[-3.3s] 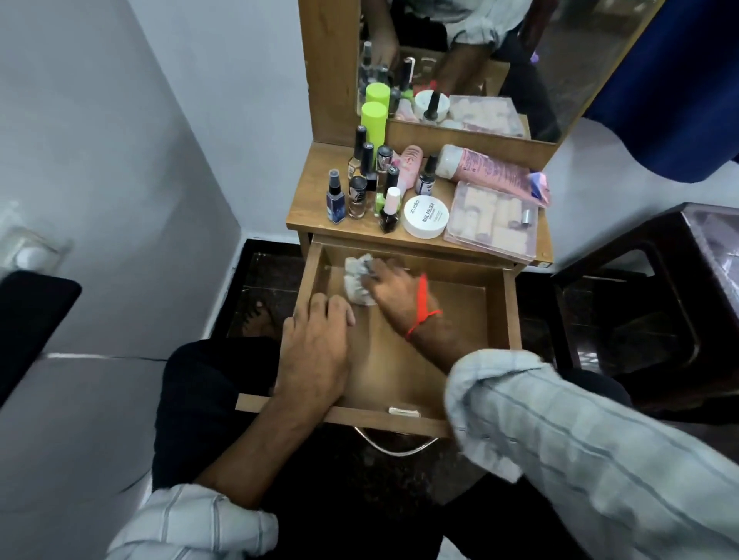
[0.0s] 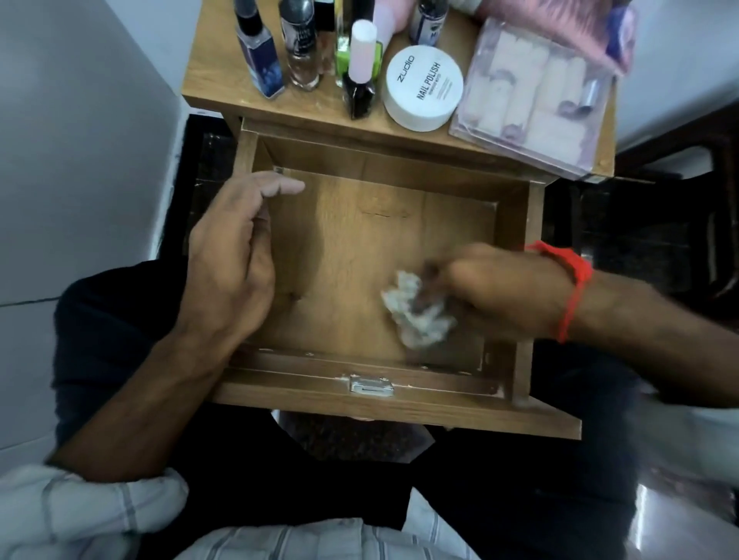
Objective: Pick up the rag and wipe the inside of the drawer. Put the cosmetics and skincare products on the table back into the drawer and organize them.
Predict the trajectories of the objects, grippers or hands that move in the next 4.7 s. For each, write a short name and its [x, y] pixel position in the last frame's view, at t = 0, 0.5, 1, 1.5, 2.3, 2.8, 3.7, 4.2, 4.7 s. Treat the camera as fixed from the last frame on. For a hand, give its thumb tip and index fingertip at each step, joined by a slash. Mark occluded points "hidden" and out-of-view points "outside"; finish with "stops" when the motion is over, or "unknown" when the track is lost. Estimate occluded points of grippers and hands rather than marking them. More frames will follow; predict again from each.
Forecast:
checked rag: hidden [452, 341] [299, 283] outside outside stops
small blue bottle: [260, 52] [260, 52] [260, 52] [260, 52] [256, 33] [230, 224] [277, 253] stops
glitter nail polish with wide black cap: [300, 44] [300, 44] [300, 44] [300, 44] [300, 44] [300, 44] [312, 206] [311, 260] [302, 267]
small brown nail polish with black cap: [326, 29] [326, 29] [326, 29] [326, 29] [326, 29] hidden hidden hidden [318, 7]

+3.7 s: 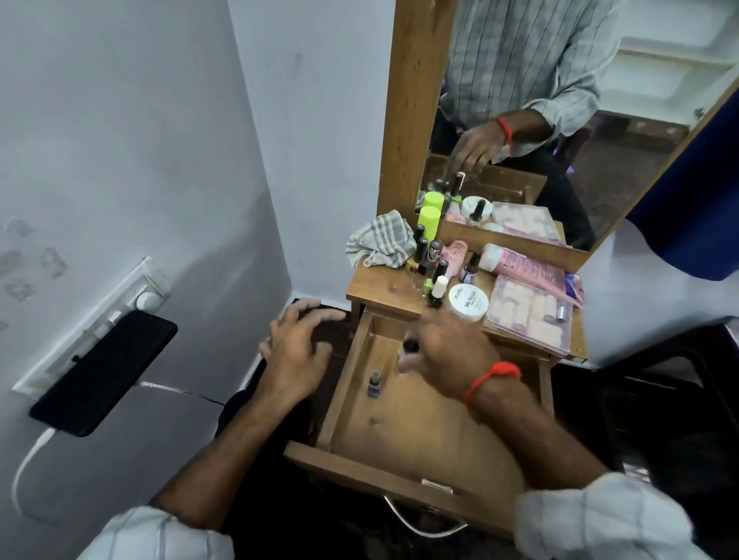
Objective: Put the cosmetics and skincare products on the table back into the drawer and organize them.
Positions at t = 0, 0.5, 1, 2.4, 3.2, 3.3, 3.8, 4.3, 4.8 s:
glitter nail polish with wide black cap: [409, 352] [396, 390] stops
small brown nail polish with black cap: hidden hidden [418, 269] [378, 362] stops
green nail polish with black cap: [430, 283] [430, 283] [430, 283] [414, 326] [406, 364] stops
amber nail polish with black cap: [415, 259] [415, 259] [415, 259] [415, 259] [423, 259] [422, 258] [378, 312] [385, 343] [387, 342]
dark nail polish with white cap: [438, 292] [438, 292] [438, 292] [438, 292] [438, 292] [438, 292] [440, 294] [424, 332] [405, 347]
left hand: [320, 347]/[343, 313] [388, 289]/[397, 272] [430, 271]/[428, 252] [359, 274]/[378, 264] [429, 248]/[423, 228] [430, 250]/[422, 235] [386, 304]/[382, 302] [387, 332]/[391, 317] [367, 320]/[385, 310]
right hand: [392, 356]/[410, 346] [389, 398]/[395, 368] [457, 343]/[451, 335] [421, 313]/[420, 295] [439, 321]/[442, 314] [449, 295]/[457, 284] [440, 290]/[440, 283] [431, 333]/[425, 322] [410, 345]/[404, 335]

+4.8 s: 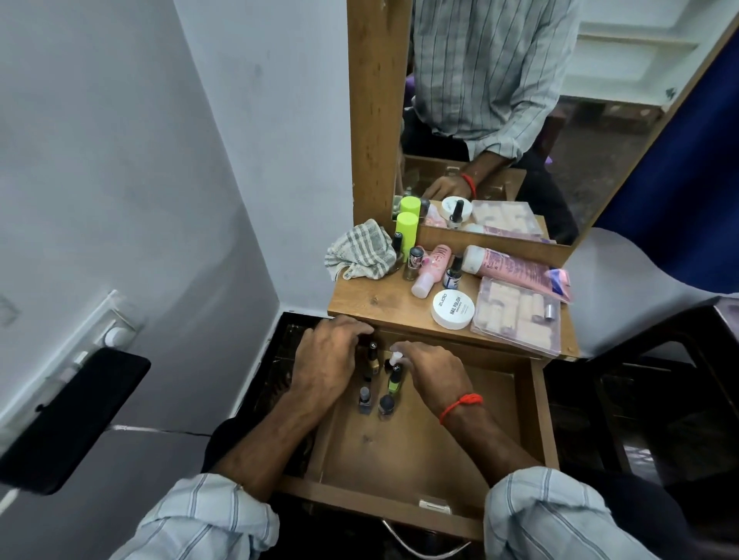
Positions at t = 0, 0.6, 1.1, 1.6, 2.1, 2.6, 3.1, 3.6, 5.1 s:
clear square nail polish with dark cap: [397, 248] [397, 244] [380, 243] [350, 421] [351, 428] stops
round glitter nail polish with dark cap: [413, 262] [413, 262] [414, 263] [407, 415] [393, 422] [383, 433] stops
dark blue nail polish with label: [453, 274] [453, 274] [453, 274] [453, 274] [453, 274] [453, 274] [456, 274] [415, 406] [418, 411]
small lip balm with red cap: hidden hidden hidden [423, 257] [423, 257] [423, 257] [423, 257] [423, 257] [373, 471]
left hand: [352, 336]/[370, 324] [398, 236]/[389, 223] [386, 234]/[377, 224] [358, 420]/[356, 402] [360, 428]/[361, 406] [347, 361]/[358, 346] [374, 344]/[379, 333] [357, 351]/[360, 340] [370, 468]/[360, 449]
right hand: [398, 359]/[392, 349] [436, 290]/[433, 281] [410, 259]/[420, 254] [399, 421]/[398, 407] [387, 428]/[387, 413] [393, 413]/[391, 392] [455, 259]/[462, 256] [415, 401]/[416, 398] [477, 429]/[471, 431]

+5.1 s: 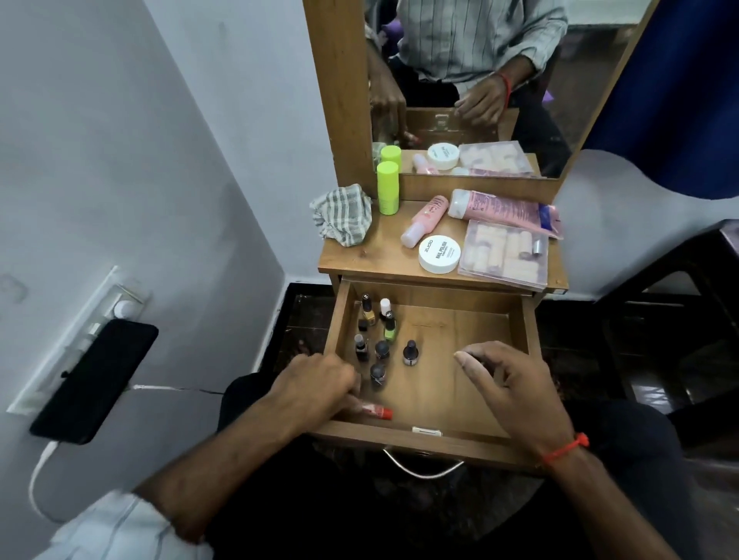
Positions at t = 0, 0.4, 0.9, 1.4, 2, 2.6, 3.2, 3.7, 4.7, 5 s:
small pink bottle with pale cap: [425, 219] [425, 219] [415, 226] [424, 303] [462, 322] [486, 324] stops
round white nail polish wipes jar: [439, 253] [439, 253] [439, 253] [439, 253] [439, 253] [439, 253] [441, 253] [433, 317] [414, 316] [413, 318]
left hand: [366, 406]/[358, 391] [355, 390]/[356, 372] [362, 345]/[355, 343] [366, 305]/[362, 304] [377, 309]/[373, 308] [384, 298]/[383, 299] [452, 270]/[427, 224] [444, 345]/[417, 269] [387, 339]/[382, 304] [387, 339]/[385, 309]
right hand: [459, 359]/[455, 362] [458, 298]/[453, 298] [417, 225]/[399, 219] [434, 317]/[421, 292] [469, 323]/[462, 308] [445, 378]/[438, 368] [453, 374]/[448, 372] [461, 321]/[448, 321] [427, 314]/[430, 313] [431, 315]/[430, 305]

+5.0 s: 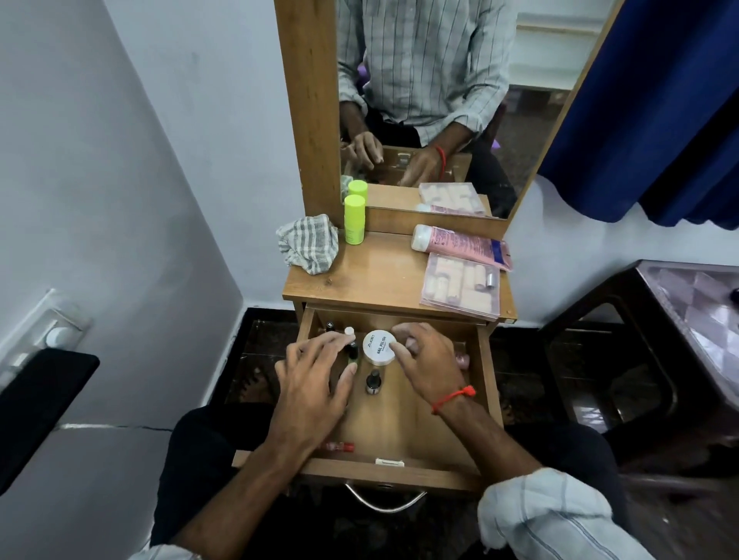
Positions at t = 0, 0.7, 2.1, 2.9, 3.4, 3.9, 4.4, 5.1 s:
small pink bottle with pale cap: [460, 361] [460, 361] [460, 361] [460, 361] [425, 351] [438, 348] stops
neon green bottle: [354, 219] [354, 219] [393, 361] [363, 362] stops
large pink tube with white cap: [461, 246] [461, 246] [461, 246] [461, 246] [461, 246] [461, 246] [443, 239] [403, 232]
left hand: [352, 367]/[350, 337] [355, 370]/[355, 341] [313, 359]/[326, 328] [314, 361]/[328, 328] [313, 363]/[329, 331] [332, 360]/[342, 335] [326, 359]/[337, 336] [326, 356]/[334, 333]
right hand: [394, 343]/[393, 333] [414, 233]/[420, 217] [394, 364]/[394, 335] [360, 365]/[356, 336] [440, 355]/[439, 348] [462, 235]/[463, 230] [427, 243]/[429, 224] [394, 240]/[394, 203]

